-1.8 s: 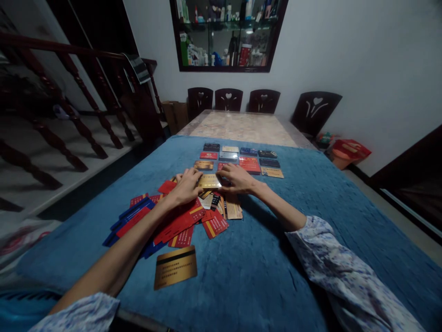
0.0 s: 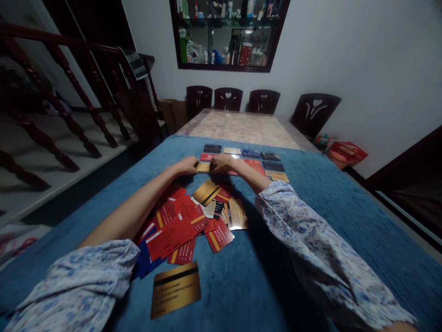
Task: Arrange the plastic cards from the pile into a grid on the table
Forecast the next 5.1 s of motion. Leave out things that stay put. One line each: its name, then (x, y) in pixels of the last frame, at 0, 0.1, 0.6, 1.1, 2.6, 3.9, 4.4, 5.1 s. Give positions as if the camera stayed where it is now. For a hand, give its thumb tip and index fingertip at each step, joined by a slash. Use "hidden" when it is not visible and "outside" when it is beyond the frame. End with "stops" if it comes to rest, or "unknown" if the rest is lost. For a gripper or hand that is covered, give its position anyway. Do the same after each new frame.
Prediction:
stack of tan printed cards: (236, 215) (236, 215) (236, 215) (236, 215) (234, 213) (248, 206) (256, 204) (260, 196)
left hand: (194, 172)/(198, 171) (195, 172)/(198, 171) (194, 174)/(199, 170) (193, 174)/(198, 167) (230, 200)/(233, 205) (238, 205)/(245, 207) (253, 207)/(252, 208) (255, 198)/(259, 202)
right hand: (213, 173)/(212, 170) (213, 173)/(212, 170) (213, 174)/(212, 171) (214, 173)/(213, 168) (241, 218)/(235, 214) (259, 214)/(250, 208) (268, 208)/(258, 206) (269, 202)/(262, 200)

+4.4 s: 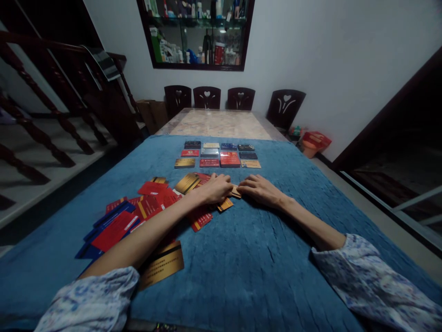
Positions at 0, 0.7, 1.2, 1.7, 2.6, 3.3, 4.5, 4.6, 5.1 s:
stack of tan printed cards: (235, 191) (237, 183) (238, 179) (239, 179) (240, 178) (250, 165) stops
left hand: (231, 193)/(230, 194) (231, 184)/(235, 188) (223, 179)/(236, 178) (224, 179)/(235, 176) (229, 183)/(235, 178) (241, 169)/(245, 166) (242, 167)/(244, 166) (241, 167)/(244, 166) (237, 170)/(243, 168)
right hand: (243, 192)/(235, 192) (243, 187)/(238, 186) (247, 182)/(241, 176) (246, 184)/(239, 174) (244, 185)/(242, 172) (258, 172)/(256, 166) (255, 165)/(252, 163) stops

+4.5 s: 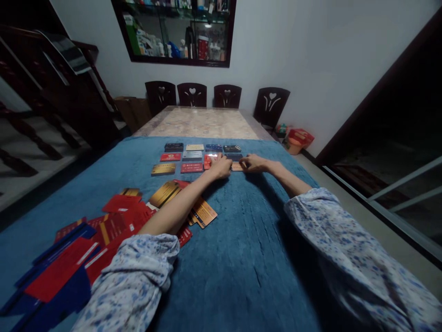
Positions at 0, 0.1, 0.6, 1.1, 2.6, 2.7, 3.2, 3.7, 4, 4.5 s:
pile of mixed plastic cards: (121, 224) (121, 224) (121, 224) (121, 224) (121, 224) (121, 224) (134, 239) (127, 236) (127, 238) (123, 240)
left hand: (228, 171)/(231, 169) (227, 171)/(231, 170) (223, 175)/(229, 172) (207, 183)/(215, 178) (145, 222)/(156, 216) (139, 227)/(151, 221) (114, 249)/(131, 238) (79, 290)/(98, 266) (64, 325)/(71, 290) outside/(69, 293)
right hand: (242, 168)/(239, 165) (243, 168)/(240, 167) (242, 168)/(239, 164) (245, 169)/(244, 162) (164, 218)/(164, 217) (158, 226)/(159, 224) (135, 260)/(135, 255) outside/(108, 309) outside/(100, 328) (110, 311)/(105, 306)

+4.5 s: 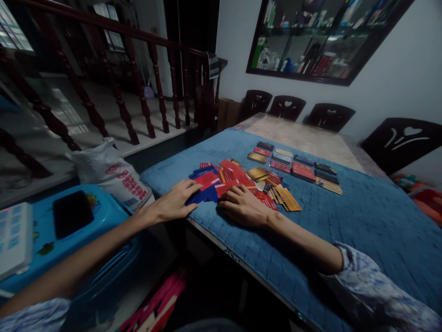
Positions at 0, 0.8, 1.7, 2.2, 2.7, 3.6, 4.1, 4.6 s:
pile of mixed plastic cards: (229, 181) (230, 180) (255, 183) (278, 190) (291, 193) (289, 194) (277, 192) (278, 195)
left hand: (196, 203)/(205, 189) (209, 204)/(213, 176) (244, 208)/(253, 190) (273, 219)/(279, 196) (309, 226)/(307, 203) (300, 180)/(291, 171) (264, 170)/(263, 173) (240, 160)/(238, 153)
right hand: (223, 209)/(217, 206) (218, 203)/(215, 187) (257, 207)/(253, 189) (290, 215)/(278, 196) (321, 212)/(305, 201) (320, 202)/(307, 191) (269, 177)/(267, 168) (265, 183)/(254, 177)

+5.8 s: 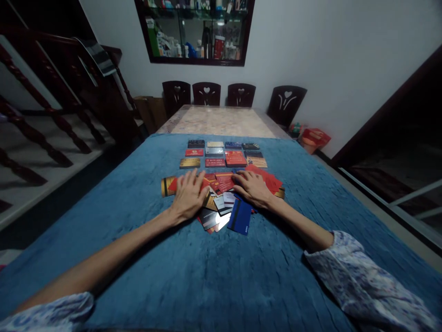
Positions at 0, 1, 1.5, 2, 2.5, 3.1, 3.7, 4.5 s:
left hand: (206, 187)/(204, 173) (212, 185)/(215, 178) (226, 188)/(235, 182) (223, 190)/(227, 192) (220, 191)/(225, 190) (220, 193)/(222, 194) unknown
right hand: (232, 186)/(230, 177) (239, 185)/(231, 183) (244, 185)/(236, 176) (253, 189)/(242, 184) (242, 190)/(235, 182) (239, 196)/(233, 189) (241, 184)/(237, 185) (243, 179)/(236, 171)

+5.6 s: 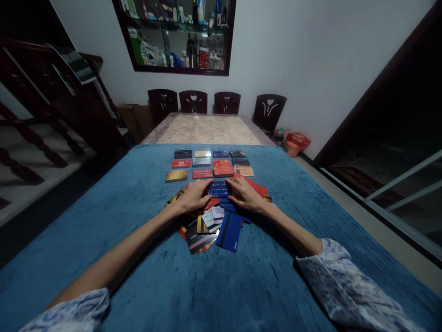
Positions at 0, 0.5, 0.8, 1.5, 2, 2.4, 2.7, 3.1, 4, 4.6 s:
stack of blue cards: (219, 188) (219, 189) (220, 190) (220, 183) (219, 173) (220, 168) (220, 163) (220, 157) (221, 153) (219, 153)
left hand: (210, 196)/(215, 182) (210, 197)/(212, 187) (210, 197)/(212, 189) (211, 190)/(214, 180) (212, 179)/(213, 171) (213, 173)/(213, 167) (214, 169)/(214, 164) (215, 163)/(213, 158) (216, 157)/(215, 154) (215, 158)/(215, 155)
right hand: (228, 197)/(221, 181) (228, 197)/(224, 185) (228, 198)/(224, 187) (230, 191)/(225, 181) (229, 179)/(226, 171) (229, 173)/(226, 167) (229, 171)/(227, 164) (228, 164)/(227, 159) (229, 158)/(226, 153) (228, 158)/(225, 155)

